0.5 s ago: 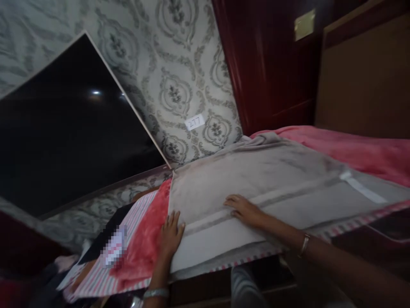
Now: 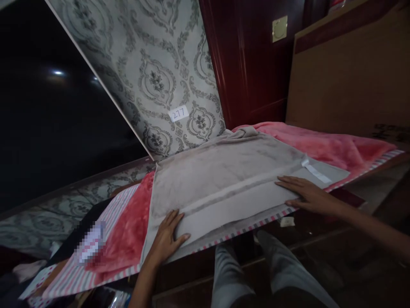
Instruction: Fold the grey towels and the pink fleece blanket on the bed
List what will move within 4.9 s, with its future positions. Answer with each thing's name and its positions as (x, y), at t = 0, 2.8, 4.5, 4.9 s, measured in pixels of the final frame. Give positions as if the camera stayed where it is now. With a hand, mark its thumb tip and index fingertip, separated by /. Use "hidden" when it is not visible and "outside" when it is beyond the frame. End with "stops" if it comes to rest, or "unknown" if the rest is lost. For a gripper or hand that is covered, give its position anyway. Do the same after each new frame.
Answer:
grey towel: (224, 188) (224, 188) (210, 164) (209, 161)
left hand: (184, 234)/(183, 215) (178, 194)/(179, 186) (179, 177)/(178, 173) (179, 178)/(179, 174)
right hand: (284, 203)/(274, 184) (252, 172)/(243, 164) (230, 134)/(229, 131) (228, 126)/(229, 126)

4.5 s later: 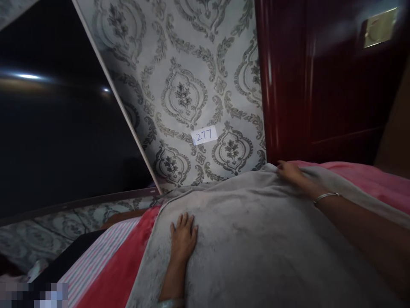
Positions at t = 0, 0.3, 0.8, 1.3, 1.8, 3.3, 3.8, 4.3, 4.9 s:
grey towel: (263, 244) (263, 239) (262, 245) (261, 253) (261, 254) (250, 226) (245, 222) (239, 216) (242, 222)
left hand: (193, 227)/(193, 217) (193, 228)/(194, 218) (193, 227)/(193, 218) (193, 226)/(193, 218) (194, 226)/(194, 217) (177, 199)/(178, 199) (176, 194)/(177, 195) (168, 193)/(170, 190) (194, 200)/(193, 192)
right hand: (278, 170)/(274, 165) (276, 158)/(275, 158) unknown

